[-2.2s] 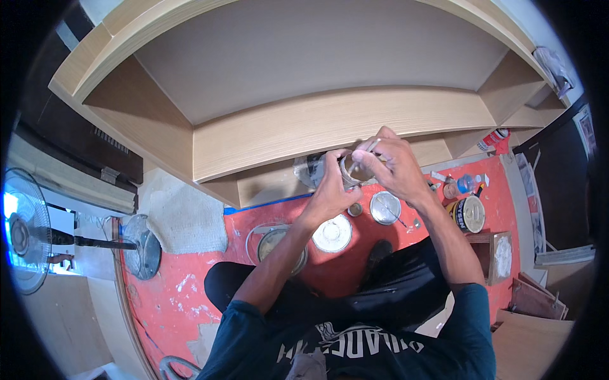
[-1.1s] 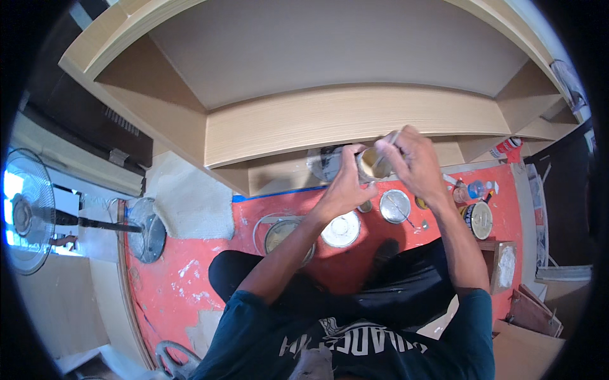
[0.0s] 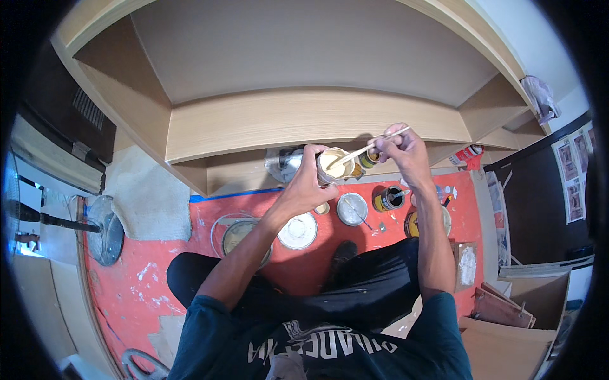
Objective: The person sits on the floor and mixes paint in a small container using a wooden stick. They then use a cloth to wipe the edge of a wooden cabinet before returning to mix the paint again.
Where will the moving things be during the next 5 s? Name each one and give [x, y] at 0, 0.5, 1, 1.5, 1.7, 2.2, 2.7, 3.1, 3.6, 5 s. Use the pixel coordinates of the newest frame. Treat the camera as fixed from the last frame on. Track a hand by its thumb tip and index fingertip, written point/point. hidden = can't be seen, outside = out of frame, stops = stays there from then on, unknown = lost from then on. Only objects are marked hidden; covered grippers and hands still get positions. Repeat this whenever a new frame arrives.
small cup of cream paint: [335, 165] [337, 168] [337, 170] [341, 172] [341, 174] [341, 174] [343, 177] [338, 178] [337, 178] [366, 242]
wooden stirring stick: [367, 148] [368, 150] [379, 147] [368, 154] [369, 151] [378, 150] [365, 155] [381, 149] [379, 150] [289, 182]
left hand: [336, 184]/[327, 150] [336, 186]/[330, 153] [336, 188]/[330, 154] [338, 191]/[332, 158] [338, 192]/[332, 158] [338, 196]/[331, 158] [341, 199]/[335, 160] [336, 198]/[332, 162] [335, 198]/[330, 163] [350, 270]/[364, 209]
right hand: [379, 141]/[384, 135] [382, 146]/[388, 134] [391, 139]/[393, 133] [380, 140]/[381, 138] [378, 139]/[380, 138] [388, 140]/[389, 137] [374, 151]/[378, 138] [393, 143]/[397, 134] [390, 141]/[392, 134] [287, 191]/[300, 192]

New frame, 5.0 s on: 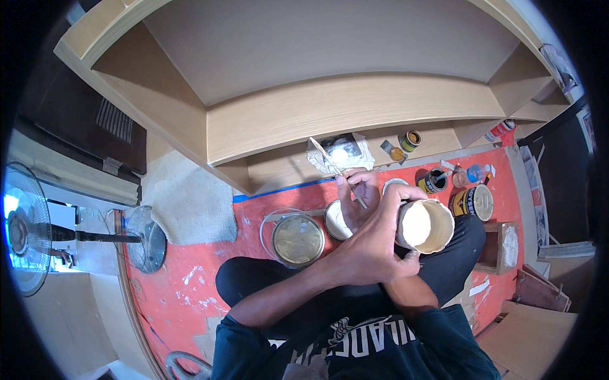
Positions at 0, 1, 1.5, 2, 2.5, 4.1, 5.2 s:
small cup of cream paint: [424, 226] [422, 229] [378, 181] [353, 160] [359, 163] [327, 146] [345, 153]
wooden stirring stick: [338, 172] [334, 170] [371, 144] [417, 152] [438, 146] [400, 134] [419, 113]
left hand: [409, 257]/[420, 193] [409, 259]/[420, 196] [377, 210]/[368, 156] [355, 184]/[340, 140] [358, 188]/[345, 143] [327, 169]/[309, 125] [345, 176]/[330, 133]
right hand: [337, 181]/[350, 181] [333, 177]/[343, 180] [399, 153]/[394, 152] [434, 153]/[430, 150] [457, 139]/[449, 140] [408, 135]/[408, 129] [426, 97]/[421, 105]

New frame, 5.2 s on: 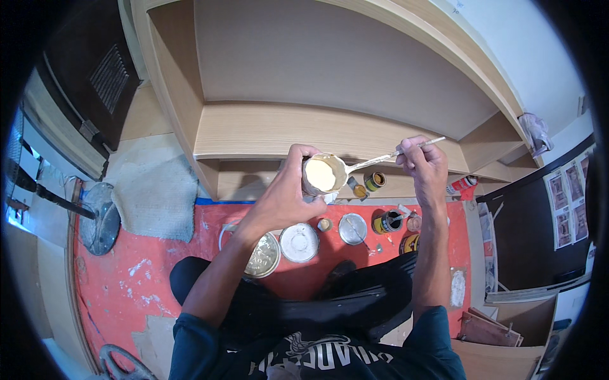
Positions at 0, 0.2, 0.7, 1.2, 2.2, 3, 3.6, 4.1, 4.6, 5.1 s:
small cup of cream paint: [324, 175] [325, 173] [324, 173] [329, 178] [280, 141] [231, 128] stops
wooden stirring stick: [395, 154] [400, 154] [397, 158] [378, 161] [370, 175] [307, 187] [303, 186] [302, 186] [307, 188] [310, 188]
left hand: [320, 196]/[315, 155] [321, 195]/[317, 154] [324, 197]/[315, 154] [322, 200]/[319, 157] [286, 165]/[273, 125] [244, 146]/[226, 110] [243, 147]/[226, 110] stops
right hand: [405, 142]/[398, 148] [412, 144]/[405, 148] [409, 155]/[412, 149] [382, 161]/[386, 154] [379, 179]/[382, 181] [312, 189]/[307, 181] [307, 187]/[302, 180] [306, 189]/[302, 181] [311, 190]/[306, 182] [313, 191]/[309, 183]

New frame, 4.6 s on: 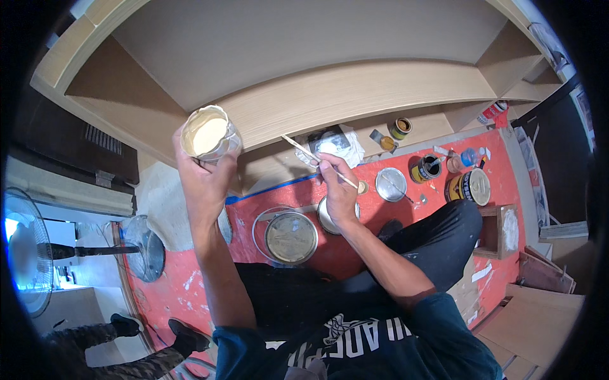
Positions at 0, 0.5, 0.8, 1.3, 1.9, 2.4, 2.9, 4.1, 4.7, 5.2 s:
small cup of cream paint: [210, 135] [211, 134] [209, 135] [185, 141] [211, 213] [218, 225] [215, 231] [229, 254] [215, 270] [201, 283]
wooden stirring stick: [320, 161] [323, 161] [342, 157] [332, 179] [349, 190] [310, 168] [268, 180] [221, 220] [204, 241] [187, 258]
worn gray sandpaper sheet: [329, 142] [329, 142] [329, 142] [329, 142] [329, 142] [329, 142] [329, 142] [329, 142] [331, 143] [265, 197]
left hand: [229, 149]/[201, 119] [229, 149]/[203, 119] [226, 151]/[200, 119] [202, 149]/[173, 118] [230, 225]/[191, 189] [238, 232]/[197, 201] [233, 241]/[195, 207] [256, 268]/[209, 217] [234, 285]/[191, 244] [220, 289]/[180, 256]
right hand: [324, 163]/[317, 156] [327, 163]/[321, 156] [346, 159]/[339, 152] [335, 176]/[333, 175] [357, 170]/[348, 162] [305, 157]/[308, 122] [265, 188]/[258, 157] [342, 157]/[352, 153] [337, 144]/[343, 139] [282, 192]/[284, 184]

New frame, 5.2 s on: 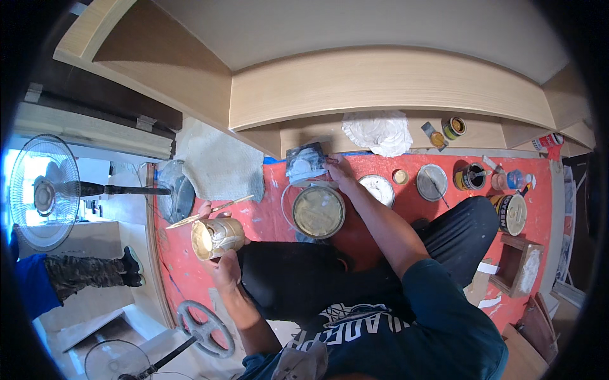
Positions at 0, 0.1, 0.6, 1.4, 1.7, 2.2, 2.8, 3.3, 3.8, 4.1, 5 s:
small cup of cream paint: [217, 237] [215, 241] [225, 236] [221, 243] [224, 234] [228, 230] [234, 228] [234, 230] [236, 225] [237, 224] [229, 235]
wooden stirring stick: [209, 212] [208, 215] [215, 208] [212, 214] [218, 204] [220, 200] [224, 198] [224, 200] [226, 196] [226, 195] [218, 208]
worn gray sandpaper sheet: [305, 162] [308, 161] [318, 207] stops
small white rag: [367, 130] [367, 130] [367, 130] [358, 138] [318, 139] [324, 139] [350, 142] [356, 139] [351, 140] [344, 140] [368, 139]
left hand: [233, 248]/[204, 207] [230, 250]/[202, 212] [243, 250]/[210, 203] [230, 257]/[213, 212] [231, 252]/[218, 202] [237, 247]/[223, 198] [247, 240]/[234, 198] [249, 239]/[236, 199] [250, 232]/[237, 198] [251, 234]/[238, 197] [247, 243]/[230, 207]
right hand: [325, 161]/[329, 153] [327, 162]/[329, 154] [336, 194]/[329, 177] [358, 135]/[358, 119] [328, 150]/[319, 135] [328, 153]/[325, 136] [356, 146]/[343, 136] [360, 138]/[342, 129] [356, 137]/[342, 132] [351, 138]/[334, 133] [371, 145]/[355, 135]

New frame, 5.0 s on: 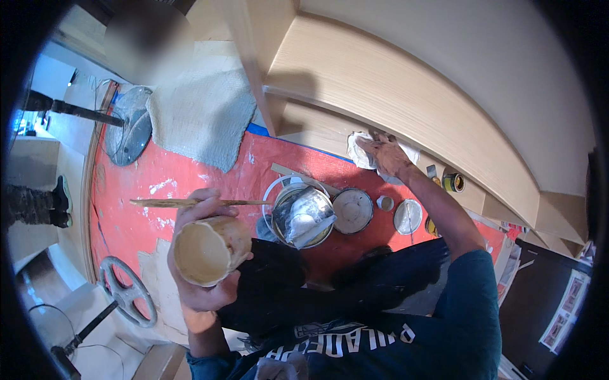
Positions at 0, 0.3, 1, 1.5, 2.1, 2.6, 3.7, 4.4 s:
small white rag: [362, 149] [353, 143] [347, 143] [345, 140] [356, 144] [352, 143] [353, 148] [354, 149]
left hand: [240, 270]/[215, 204] [246, 269]/[206, 204] [255, 268]/[206, 202] [247, 262]/[204, 202] [235, 263]/[207, 205] [235, 268]/[204, 204] [237, 270]/[208, 205] [234, 265]/[209, 205]
right hand: [369, 160]/[357, 142] [347, 140]/[349, 136] [344, 138]/[344, 136] [347, 132]/[348, 131] [355, 136]/[354, 133] stops

